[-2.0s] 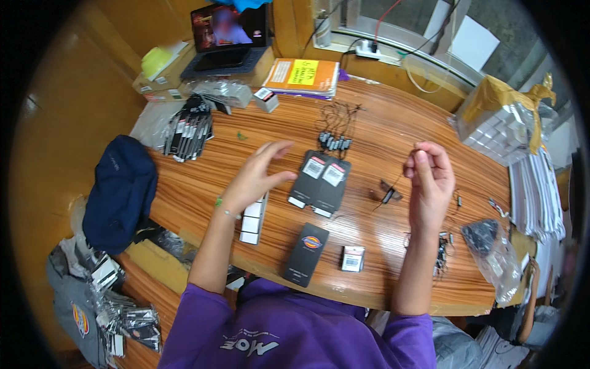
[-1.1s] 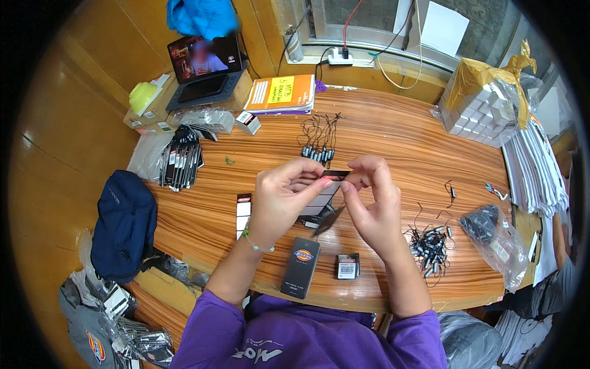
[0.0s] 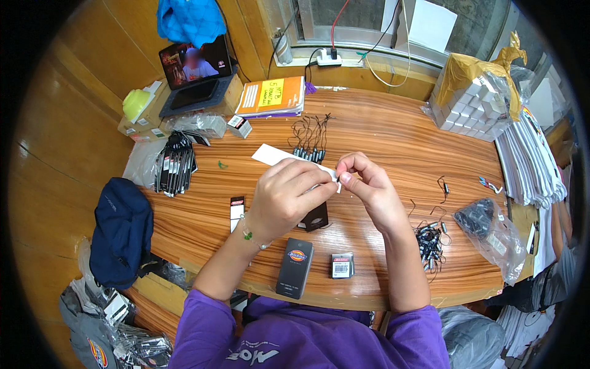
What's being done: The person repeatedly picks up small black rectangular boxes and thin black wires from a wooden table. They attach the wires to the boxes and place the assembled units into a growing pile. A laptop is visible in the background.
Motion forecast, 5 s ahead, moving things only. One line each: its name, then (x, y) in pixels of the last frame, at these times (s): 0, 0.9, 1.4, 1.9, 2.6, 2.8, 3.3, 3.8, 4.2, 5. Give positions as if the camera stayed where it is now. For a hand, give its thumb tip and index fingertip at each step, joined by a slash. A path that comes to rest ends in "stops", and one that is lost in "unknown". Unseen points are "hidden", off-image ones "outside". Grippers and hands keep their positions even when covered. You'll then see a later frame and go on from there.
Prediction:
black hang tag with barcode label: (315, 217) (342, 197) (320, 197) (306, 191) (305, 195) (306, 197) (305, 198) (333, 193) (306, 187) (311, 201)
long white and black strip tag: (288, 161) (331, 217) (315, 224) (336, 190) (336, 210) (330, 211) (327, 209) (343, 200) (318, 201) (309, 226)
black string with plastic seal: hidden (354, 177) (360, 172) (338, 180) (328, 190) (329, 191) (333, 190) (368, 147) (331, 140) (320, 145)
left hand: (323, 195)/(329, 185) (327, 194)/(328, 185) (323, 188)/(320, 181) (319, 187)/(315, 176) (319, 184)/(321, 180) (320, 187)/(322, 183) (330, 183)/(332, 183) (348, 212)/(335, 175) (306, 179)/(312, 157) (309, 192)/(311, 171)
right hand: (344, 169)/(339, 169) (385, 157)/(378, 151) (393, 150)/(390, 145) (350, 173)/(350, 158) (337, 193)/(337, 173) (336, 193)/(336, 173) (335, 188)/(337, 177) (356, 139)/(342, 161) (339, 114)/(329, 130) (316, 106)/(318, 120)

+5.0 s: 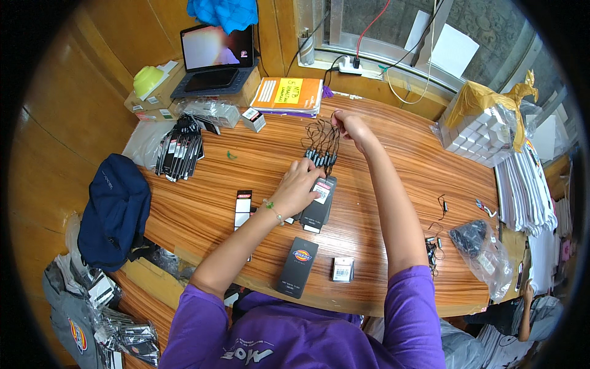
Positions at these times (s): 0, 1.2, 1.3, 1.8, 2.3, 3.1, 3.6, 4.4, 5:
black hang tag: (298, 268) (298, 268) (298, 268) (296, 266) (300, 264) (333, 277) (363, 274) (374, 245) (353, 180)
small barcode label: (343, 269) (343, 269) (343, 269) (351, 258) (354, 260) (336, 269) (365, 272) (380, 242) (354, 175)
black string with plastic seal: hidden hidden hidden hidden hidden (410, 261) (430, 221) (399, 200) (377, 173)
left hand: (317, 194)/(322, 174) (274, 242)/(274, 212) (293, 264)/(299, 230) (293, 258)/(294, 238) (299, 249)/(300, 230) (323, 266)/(330, 247) (355, 268)/(365, 259) (374, 234)/(380, 229) (346, 175)/(347, 157)
right hand: (335, 111)/(334, 125) (345, 194)/(345, 190) (344, 240)/(347, 229) (348, 260)/(351, 248) (353, 259)/(353, 250) (406, 262)/(409, 258) (444, 221)/(447, 215) (430, 173)/(424, 171) (377, 177)/(379, 172)

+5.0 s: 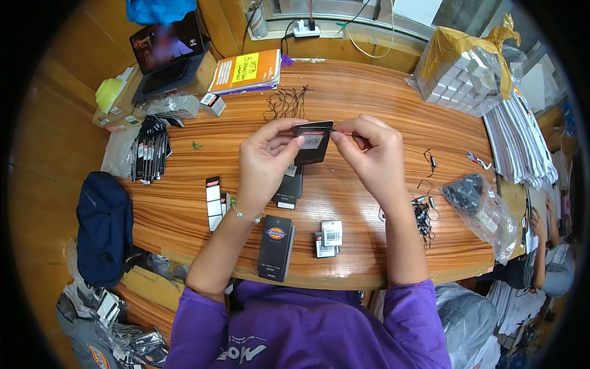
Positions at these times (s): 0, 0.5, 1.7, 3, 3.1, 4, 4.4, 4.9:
black hang tag: (312, 145) (313, 150) (301, 118) (353, 138) (350, 140) (325, 157) stops
long white and black strip tag: (214, 204) (214, 204) (214, 204) (218, 214) (216, 213) (310, 147) (317, 134) (287, 120)
black string with plastic seal: (339, 132) hidden (321, 156) (362, 126) (360, 125) (328, 149) (328, 145) (327, 144)
left hand: (305, 141)/(303, 121) (309, 144)/(308, 124) (311, 144)/(322, 134) (213, 196)/(208, 180) (213, 196)/(207, 180) (317, 136)/(313, 129) (319, 140)/(316, 128) (317, 136)/(322, 125)
right hand: (340, 136)/(342, 131) (328, 142)/(333, 140) (334, 131)/(330, 119) (385, 105)/(383, 93) (385, 104)/(383, 93) (333, 132)/(339, 124) (337, 134)/(339, 128) (336, 123)/(331, 111)

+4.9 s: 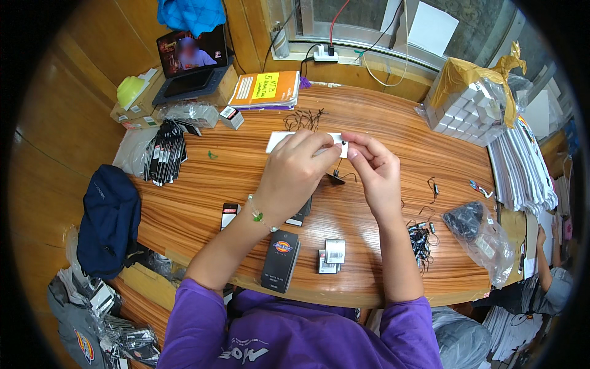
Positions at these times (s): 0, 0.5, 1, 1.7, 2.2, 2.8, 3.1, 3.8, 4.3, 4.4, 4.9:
black hang tag: (334, 179) (346, 168) (338, 147) (332, 188) (321, 177) (307, 190) (305, 174) (310, 171) (312, 178) (312, 179) (314, 186)
long white and black strip tag: (306, 143) (308, 135) (363, 175) (365, 195) (342, 188) (356, 158) (339, 187) (330, 193) (328, 211) (327, 217) (323, 207)
black string with plastic seal: (338, 167) (362, 149) (370, 151) (378, 155) (379, 152) (362, 153) (334, 166) (339, 166) (334, 185) (326, 189) (321, 185)
left hand: (330, 160)/(336, 150) (328, 166)/(336, 157) (346, 171)/(341, 149) (343, 164)/(343, 155) (339, 178)/(333, 160) (316, 168)/(313, 158) (322, 166)/(320, 153) (333, 169)/(334, 157) (329, 180)/(333, 175) (321, 182)/(326, 178) (316, 179)/(320, 172)
right hand: (348, 149)/(344, 138) (390, 129)/(385, 131) (396, 135)/(390, 131) (426, 133)/(418, 130) (421, 130)/(416, 129) (383, 143)/(382, 134) (356, 164)/(352, 156) (350, 169)/(354, 166) (341, 186)/(345, 175) (335, 191)/(338, 179) (330, 189)/(333, 181)

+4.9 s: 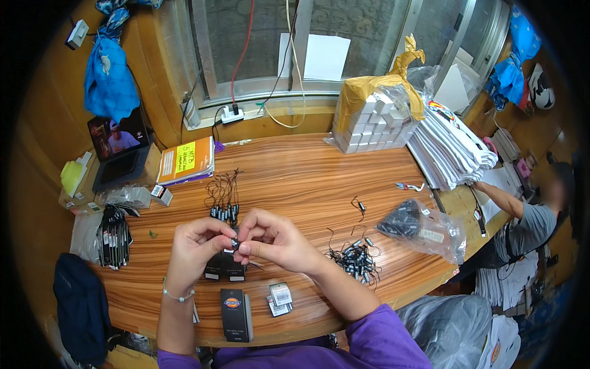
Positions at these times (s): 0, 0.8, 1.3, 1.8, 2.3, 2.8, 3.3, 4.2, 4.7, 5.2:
black hang tag: (231, 247) (232, 255) (204, 239) (215, 250) stops
black hang tag: (234, 315) (234, 315) (234, 315) (234, 315) (234, 315) (234, 315) (236, 313) (249, 315) (240, 302) (251, 303)
long white and black strip tag: (250, 261) (244, 249) (204, 262) (216, 273) (220, 275) (211, 272) stops
small barcode label: hidden hidden (207, 225) (214, 240) stops
small barcode label: (281, 294) (281, 294) (281, 294) (281, 294) (281, 294) (281, 294) (281, 293) (257, 310) (240, 298) (252, 301)
black string with plastic seal: (236, 244) (250, 216) (224, 195) (229, 187) (224, 195) hidden hidden hidden hidden hidden
black string with plastic seal: hidden hidden hidden hidden hidden hidden hidden hidden (345, 271) (337, 262)
left hand: (232, 241)/(233, 234) (245, 228)/(240, 193) (211, 223)/(208, 204) (218, 239)/(215, 228) (216, 248)/(203, 224) (215, 280)/(200, 251) (238, 311)/(230, 285) (244, 309)/(243, 291) (232, 297)/(231, 281) (246, 299)/(248, 286)
right hand: (242, 247)/(244, 239) (249, 222)/(247, 224) (227, 173)/(222, 183) (230, 147)/(226, 151) (220, 163)/(218, 166) (228, 166)/(229, 158) (286, 289)/(285, 277) (266, 308)/(260, 283) (348, 272)/(349, 271) (336, 257)/(337, 257)

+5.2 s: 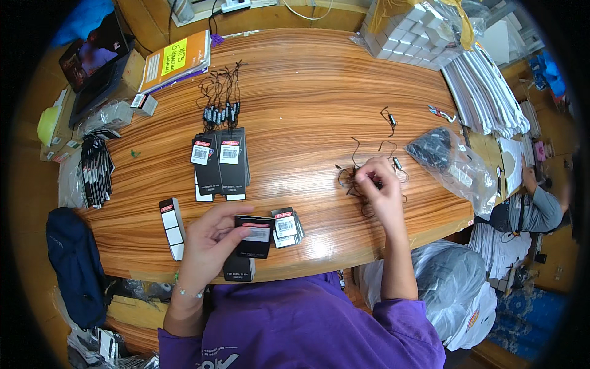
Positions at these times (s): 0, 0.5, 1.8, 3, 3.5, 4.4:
black hang tag: (254, 237) (326, 216) (267, 158) (242, 135) (246, 125) (239, 105)
small barcode label: (255, 232) (332, 210) (272, 148) (248, 128) hidden hidden
black string with plastic seal: (361, 183) (332, 168) (298, 98) (262, 169) (260, 156) (264, 101)
left hand: (248, 231)/(250, 211) (331, 209)/(338, 198) (268, 145)/(271, 129) (246, 128)/(241, 112) (248, 129)/(247, 113) (246, 133)/(256, 123)
right hand: (360, 177)/(362, 176) (342, 167)/(339, 165) (332, 63)/(330, 54) (264, 121)/(268, 104) (264, 119)/(271, 104) (268, 86)/(265, 88)

